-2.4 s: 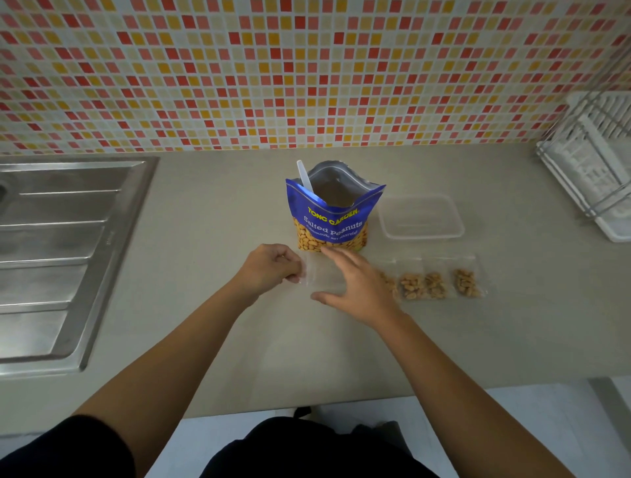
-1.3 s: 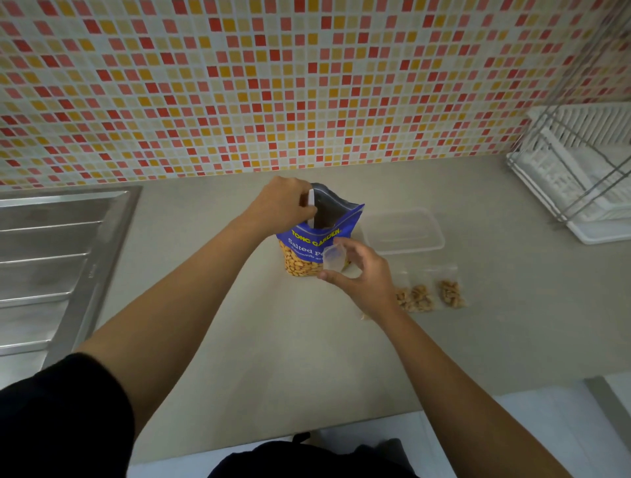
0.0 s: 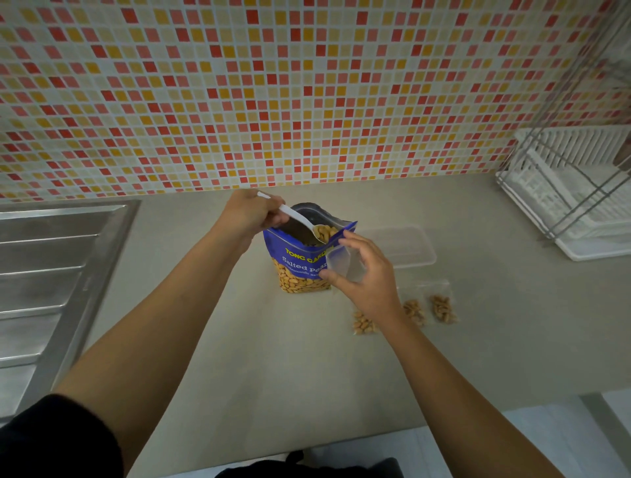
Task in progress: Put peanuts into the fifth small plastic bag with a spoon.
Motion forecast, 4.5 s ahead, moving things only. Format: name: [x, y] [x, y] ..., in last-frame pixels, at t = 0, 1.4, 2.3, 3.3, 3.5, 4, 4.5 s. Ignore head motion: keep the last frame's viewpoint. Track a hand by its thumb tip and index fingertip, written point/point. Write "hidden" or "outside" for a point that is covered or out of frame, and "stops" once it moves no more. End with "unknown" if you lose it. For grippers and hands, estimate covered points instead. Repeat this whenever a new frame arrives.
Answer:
white plastic spoon: [298, 217] [290, 166] [305, 217] [268, 197] [275, 191] [288, 190] [299, 182]
small clear zip bag: [341, 262] [338, 233] [345, 238] [332, 232] [332, 231] [332, 233] [324, 227]
left hand: [274, 200]/[280, 203] [277, 137]/[282, 144] [288, 201]/[295, 206] [240, 181]/[244, 182] [249, 172]/[252, 173] [267, 166]/[270, 169] [292, 158]/[295, 164]
right hand: [321, 270]/[338, 242] [316, 231]/[341, 212] [327, 240]/[342, 221] [310, 233]/[334, 213] [309, 232]/[333, 213] [308, 232]/[332, 211] [304, 230]/[327, 209]

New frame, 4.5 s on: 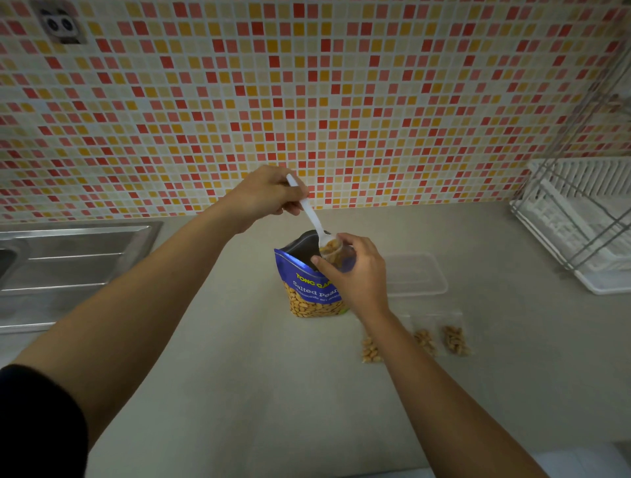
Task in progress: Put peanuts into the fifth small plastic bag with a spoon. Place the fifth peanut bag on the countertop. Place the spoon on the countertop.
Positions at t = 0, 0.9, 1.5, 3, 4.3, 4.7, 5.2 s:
white plastic spoon: [311, 213] [303, 255] [303, 255] [303, 255] [258, 258] [243, 346] [243, 344]
small clear zip bag: [334, 254] [358, 259] [350, 235] [342, 346] stops
left hand: [305, 189]/[307, 195] [305, 237]/[297, 223] [335, 248]/[342, 241] [321, 325]/[317, 320] [231, 280]/[231, 282] [237, 368]/[239, 385] [236, 367]/[236, 379]
right hand: [314, 257]/[338, 237] [348, 232]/[367, 223] [360, 210]/[363, 201] [347, 316]/[349, 317] [293, 380]/[302, 358] [292, 375]/[302, 351] [271, 362]/[280, 342]

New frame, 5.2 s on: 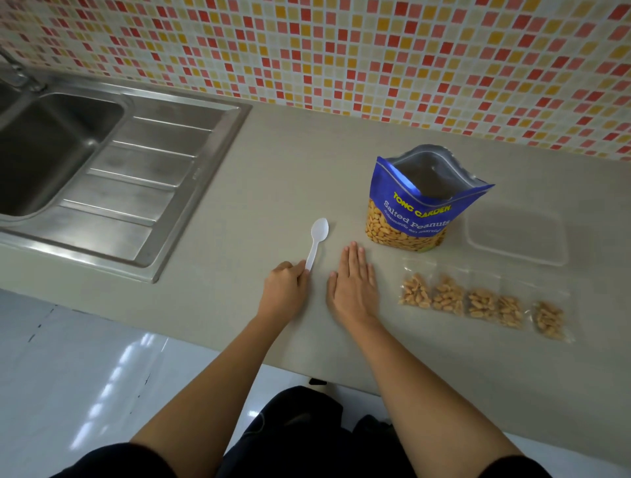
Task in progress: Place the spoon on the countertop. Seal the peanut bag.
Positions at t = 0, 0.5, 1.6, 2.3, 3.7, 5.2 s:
white plastic spoon: [314, 250] [312, 251] [319, 238] stops
blue salted peanuts pouch: [419, 202] [419, 202] [419, 202] [417, 203] [419, 208] [416, 111]
left hand: [302, 269]/[300, 279] [309, 273]/[299, 278] [313, 249]/[302, 256] [396, 191]/[393, 169] [448, 174]/[444, 165] [388, 96]/[384, 94]
right hand: [336, 275]/[347, 260] [337, 275]/[347, 259] [338, 269]/[351, 245] [442, 208]/[468, 186] [477, 191]/[477, 193] [451, 104]/[454, 103]

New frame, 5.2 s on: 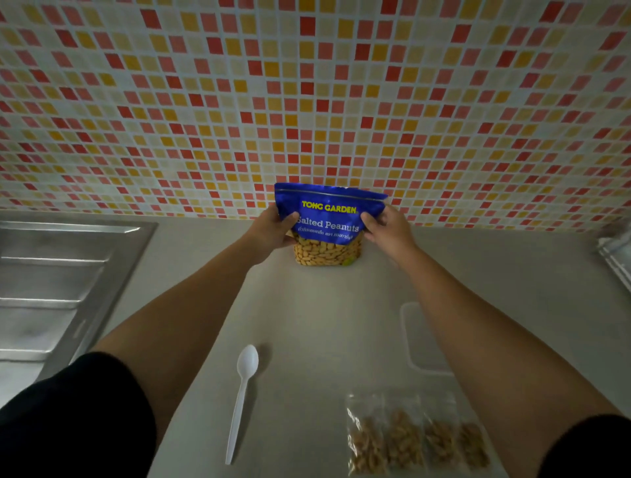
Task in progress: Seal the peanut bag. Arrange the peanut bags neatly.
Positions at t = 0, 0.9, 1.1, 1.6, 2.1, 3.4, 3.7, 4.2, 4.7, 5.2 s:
small clear zip bag: [366, 437] [366, 437] [366, 437] [367, 433] [367, 440] [342, 420] [353, 415] [325, 416] [283, 434] [282, 420]
left hand: [296, 214]/[294, 208] [306, 291]/[304, 297] [326, 361]/[323, 357] [351, 416]/[344, 397] [348, 412]/[347, 409] [345, 373]/[341, 367] [352, 375]/[347, 369] [312, 402]/[309, 397] [273, 445]/[263, 428] [325, 414]/[317, 402]
right hand: [361, 215]/[364, 211] [362, 299]/[364, 293] [372, 360]/[371, 349] [379, 401]/[376, 387] [378, 405]/[377, 400] [366, 374]/[358, 381] [385, 373]/[374, 373] [350, 372]/[345, 377] [300, 402]/[302, 403] [374, 397]/[377, 390]

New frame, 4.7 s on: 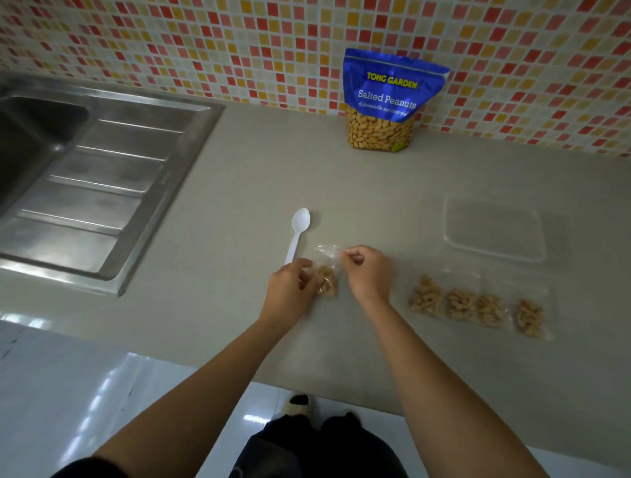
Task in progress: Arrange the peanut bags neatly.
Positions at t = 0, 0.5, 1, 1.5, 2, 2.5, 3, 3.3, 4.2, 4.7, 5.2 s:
small clear zip bag: [326, 273] [327, 260] [326, 275] stops
small clear zip bag: [427, 292] [429, 292] [430, 293] [423, 271] [403, 255] [401, 256] [371, 276] [366, 284] [382, 285] stops
small clear zip bag: [460, 298] [460, 298] [460, 298] [460, 298] [460, 298] [460, 298] [460, 298] [460, 298] [461, 300] [444, 288] [446, 273]
left hand: [319, 274]/[311, 265] [365, 260]/[358, 254] [423, 282]/[415, 263] [410, 253]/[417, 249] [403, 228]/[398, 226] [397, 231]/[371, 232] [363, 280]/[349, 263] [357, 280]/[343, 278] [450, 294]/[444, 297] [424, 289]/[437, 289] [423, 256]/[429, 247]
right hand: [343, 253]/[343, 256] [410, 251]/[412, 250] [436, 291]/[449, 285] [434, 262]/[433, 256] [413, 231]/[408, 230] [414, 231]/[407, 231] [383, 252]/[381, 255] [375, 261]/[377, 262] [473, 298]/[480, 289] [453, 281]/[455, 276] [458, 255]/[456, 255]

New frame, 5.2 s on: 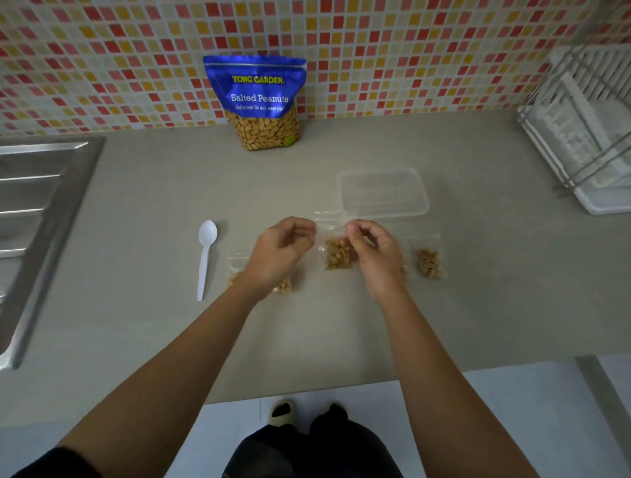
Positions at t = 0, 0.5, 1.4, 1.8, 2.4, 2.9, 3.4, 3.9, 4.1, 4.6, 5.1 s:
small clear zip bag: [337, 243] [322, 239] [313, 254] [309, 266] [312, 269] [312, 269] [312, 269] [312, 269] [312, 269] [312, 269] hidden
small clear zip bag: [404, 267] [404, 267] [404, 267] [404, 267] [399, 254] [387, 255] [382, 260] [354, 240] [354, 236] [356, 240] [342, 260]
left hand: [314, 235]/[317, 224] [317, 209]/[319, 209] [311, 271]/[296, 248] [301, 275]/[296, 269] [362, 315]/[361, 299] [363, 320]/[362, 300] [361, 243]/[354, 222] [357, 217]/[357, 213] [357, 216]/[356, 217] [348, 219]/[331, 228] [343, 264]/[323, 247]
right hand: [346, 225]/[344, 226] [327, 209]/[323, 207] [327, 232]/[324, 232] [315, 244]/[320, 246] [396, 250]/[409, 239] [388, 257]/[382, 242] [369, 257]/[382, 240] [367, 220]/[365, 217] [368, 215]/[363, 216] [369, 216]/[366, 217] [355, 234]/[352, 235]

